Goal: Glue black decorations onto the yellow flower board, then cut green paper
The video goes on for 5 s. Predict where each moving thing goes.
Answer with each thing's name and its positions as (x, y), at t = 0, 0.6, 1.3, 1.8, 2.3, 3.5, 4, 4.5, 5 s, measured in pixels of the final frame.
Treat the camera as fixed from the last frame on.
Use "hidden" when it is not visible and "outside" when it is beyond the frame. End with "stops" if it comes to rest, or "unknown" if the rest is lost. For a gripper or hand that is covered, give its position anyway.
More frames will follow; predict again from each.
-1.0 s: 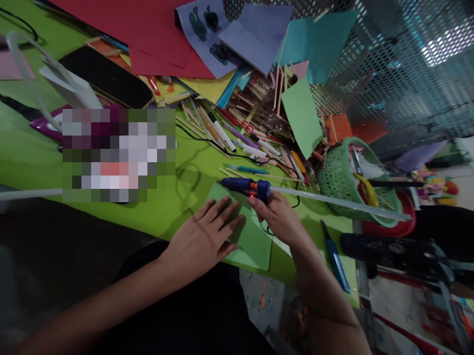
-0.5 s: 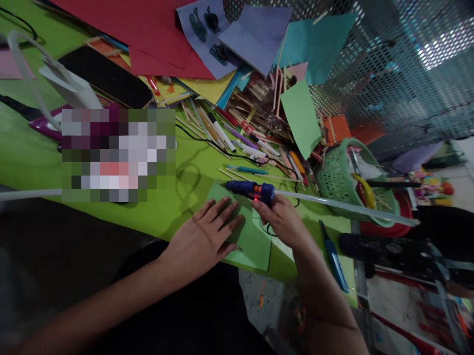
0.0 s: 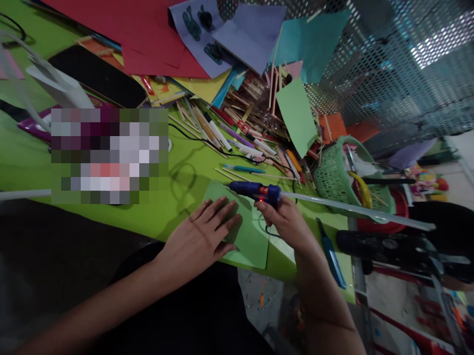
blue hot glue gun: (255, 191) (259, 193) (260, 193) (259, 193) (258, 193) (270, 198) (267, 198) (267, 198) (263, 196)

